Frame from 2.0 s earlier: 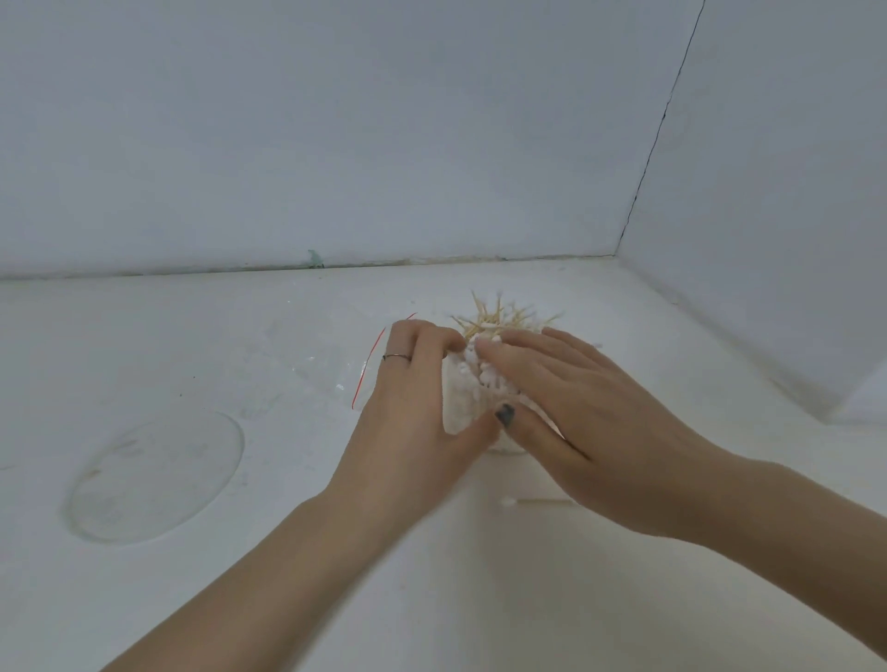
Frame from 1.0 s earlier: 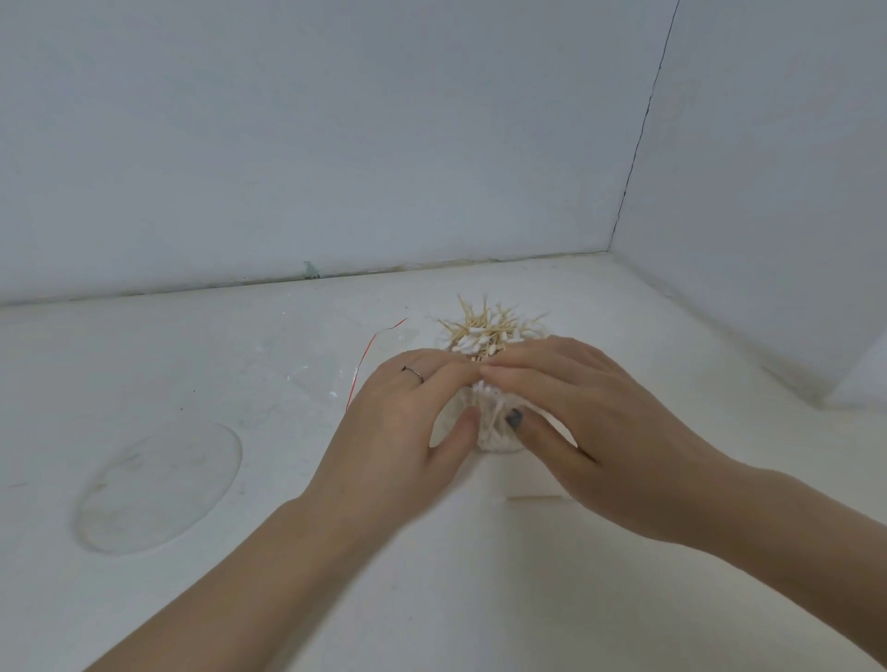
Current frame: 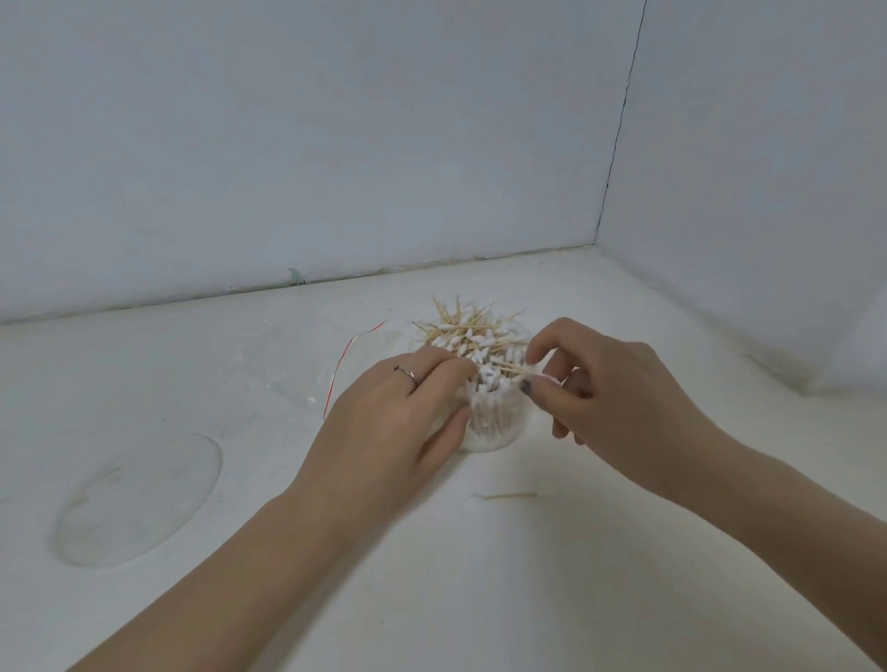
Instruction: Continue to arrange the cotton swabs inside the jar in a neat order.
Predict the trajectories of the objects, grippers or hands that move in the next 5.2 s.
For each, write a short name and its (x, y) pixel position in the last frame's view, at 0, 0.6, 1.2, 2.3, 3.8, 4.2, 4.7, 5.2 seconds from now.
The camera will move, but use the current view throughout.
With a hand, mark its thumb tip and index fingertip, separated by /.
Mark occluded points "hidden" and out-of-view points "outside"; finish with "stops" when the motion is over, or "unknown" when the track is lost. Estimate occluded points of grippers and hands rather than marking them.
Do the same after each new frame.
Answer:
single cotton swab: (521, 370) (518, 333) (498, 364) hidden hidden hidden hidden hidden
left hand: (458, 404)/(465, 372) (466, 409)/(469, 367) (468, 412)/(468, 370) (468, 366)/(452, 310) (428, 289)/(431, 297) (429, 316)/(443, 316) (445, 342)/(456, 331) (440, 337)/(436, 339)
right hand: (530, 374)/(530, 365) (523, 301)/(530, 329) (476, 314)/(501, 362) (548, 320)/(531, 283) (533, 281)/(526, 289) (538, 315)/(533, 325) (519, 346)/(507, 352) (518, 321)/(527, 328)

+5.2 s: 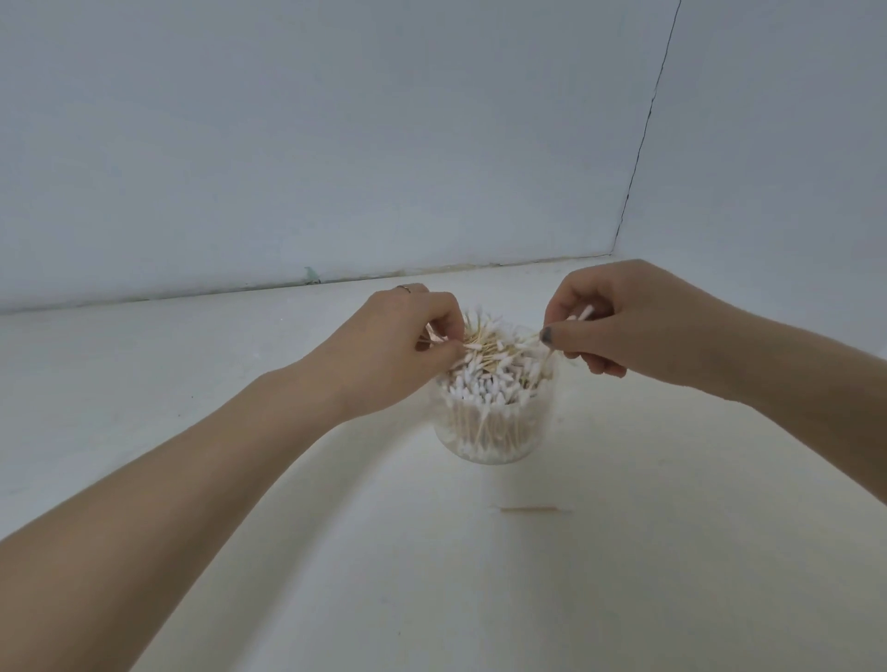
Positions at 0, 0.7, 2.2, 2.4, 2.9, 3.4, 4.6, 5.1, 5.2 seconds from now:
bunch of cotton swabs: (485, 342) (485, 342) (485, 342) (485, 342) (485, 342) (481, 345) (489, 338) (512, 316) (517, 312)
left hand: (462, 344)/(458, 346) (448, 334)/(465, 339) (465, 325)/(476, 329) (462, 328)/(472, 327) (461, 344)/(457, 353) (467, 352)/(456, 361) (481, 289)/(472, 322) (533, 355)/(510, 299) (530, 345)/(508, 310)
right hand: (544, 332)/(553, 339) (515, 346)/(518, 358) (529, 399)/(514, 391) (537, 398)/(521, 394) (547, 364)/(524, 338) (507, 346)/(500, 321) (518, 306)/(518, 306) (533, 278)/(530, 278) (531, 276)/(526, 276)

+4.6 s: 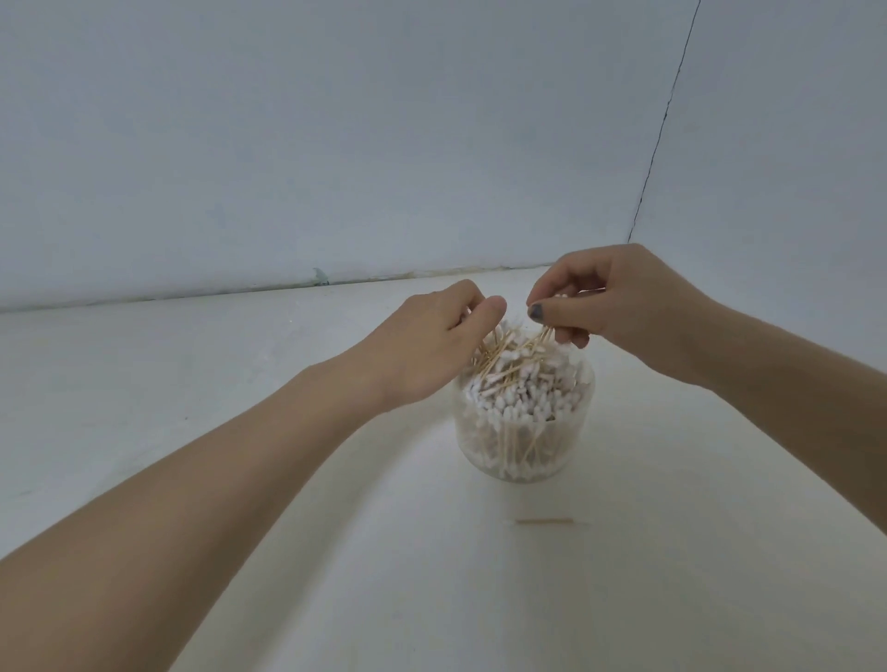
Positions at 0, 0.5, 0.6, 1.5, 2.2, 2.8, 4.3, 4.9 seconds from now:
bunch of cotton swabs: (513, 346) (534, 325) (538, 321) (560, 279) (553, 276) (555, 261) (531, 277) (538, 287)
left hand: (498, 295)/(487, 328) (552, 363)/(527, 305) (548, 353)/(525, 316) (568, 292)/(547, 298) (580, 279)/(541, 278) (558, 253)/(510, 301) (511, 203)/(523, 280) (542, 248)/(524, 297)
right hand: (535, 312)/(535, 312) (552, 283)/(549, 283) (550, 281)/(545, 282) (589, 211)/(566, 255) (594, 223)/(572, 271) (579, 233)/(549, 263) (546, 228)/(563, 269) (563, 223)/(547, 266)

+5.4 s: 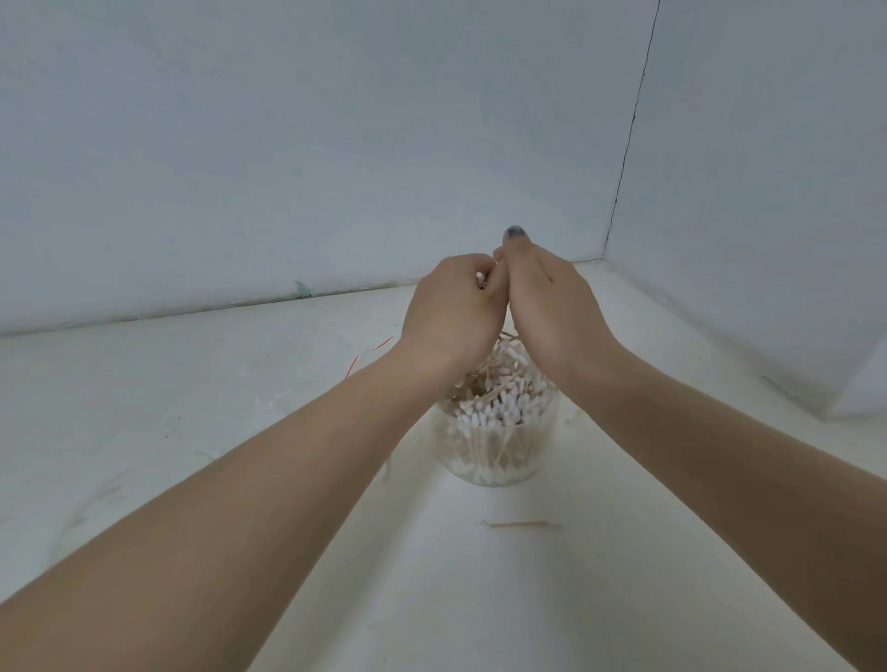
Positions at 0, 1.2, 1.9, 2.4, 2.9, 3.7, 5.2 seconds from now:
bunch of cotton swabs: (485, 281) (476, 275) (453, 273) (430, 281) (439, 277) (457, 281) (481, 297)
left hand: (505, 253)/(493, 306) (474, 234)/(468, 283) (443, 231)/(465, 256) (402, 240)/(411, 265) (429, 261)/(425, 271) (431, 250)/(469, 280) (481, 259)/(467, 296)
right hand: (517, 232)/(497, 288) (490, 225)/(496, 282) (474, 231)/(433, 262) (461, 236)/(438, 274) (462, 230)/(452, 277) (457, 247)/(471, 268) (489, 250)/(465, 287)

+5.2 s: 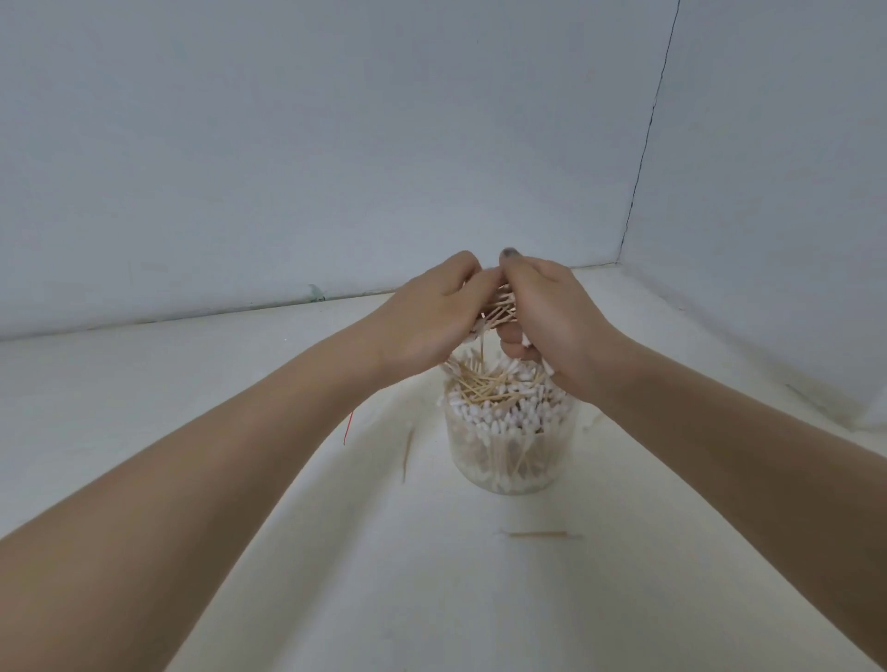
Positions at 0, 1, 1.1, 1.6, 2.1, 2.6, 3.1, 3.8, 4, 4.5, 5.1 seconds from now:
bunch of cotton swabs: (500, 303) (486, 275) (484, 275) (492, 289) (507, 273) (509, 272) (514, 284) (514, 286) (498, 283) (497, 276) (507, 270)
left hand: (501, 265)/(487, 302) (469, 269)/(469, 281) (464, 264)/(465, 277) (473, 272)/(469, 287) (523, 261)/(498, 312) (517, 272)/(497, 316) (528, 291)/(517, 329) (518, 250)/(528, 308) (498, 251)/(514, 294) (469, 273)/(496, 285) (476, 257)/(501, 283)
right hand: (509, 256)/(484, 292) (538, 245)/(505, 290) (515, 254)/(501, 295) (495, 272)/(501, 276) (516, 250)/(513, 265) (540, 220)/(526, 248) (524, 235)/(488, 251) (511, 246)/(486, 246) (504, 231)/(475, 263) (497, 226)/(503, 266) (510, 239)/(497, 258)

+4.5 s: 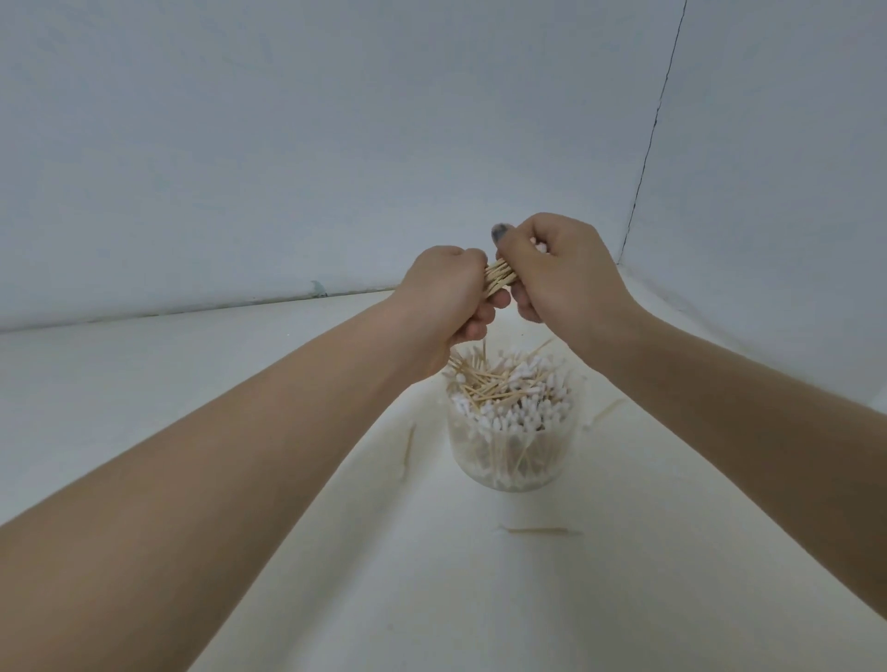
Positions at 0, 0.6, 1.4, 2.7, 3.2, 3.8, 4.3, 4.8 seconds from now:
bunch of cotton swabs: (500, 274) (510, 268) (578, 314) (562, 305) (542, 303) (510, 324) (494, 321) (486, 334)
small bunch of cotton swabs: (468, 367) (468, 367) hidden (503, 347) (490, 336) (463, 302) (433, 290) (407, 277)
left hand: (473, 271)/(499, 283) (480, 255)/(505, 281) (562, 372)/(541, 328) (503, 323)/(523, 329) (495, 350)/(511, 335) (470, 305)/(482, 295) (446, 293)/(460, 288) (416, 268)/(449, 291)
right hand: (501, 225)/(507, 265) (514, 237)/(500, 256) (578, 273)/(575, 295) (565, 262)/(556, 282) (550, 262)/(540, 281) (509, 287)/(502, 305) (484, 283)/(482, 304) (471, 296)/(481, 318)

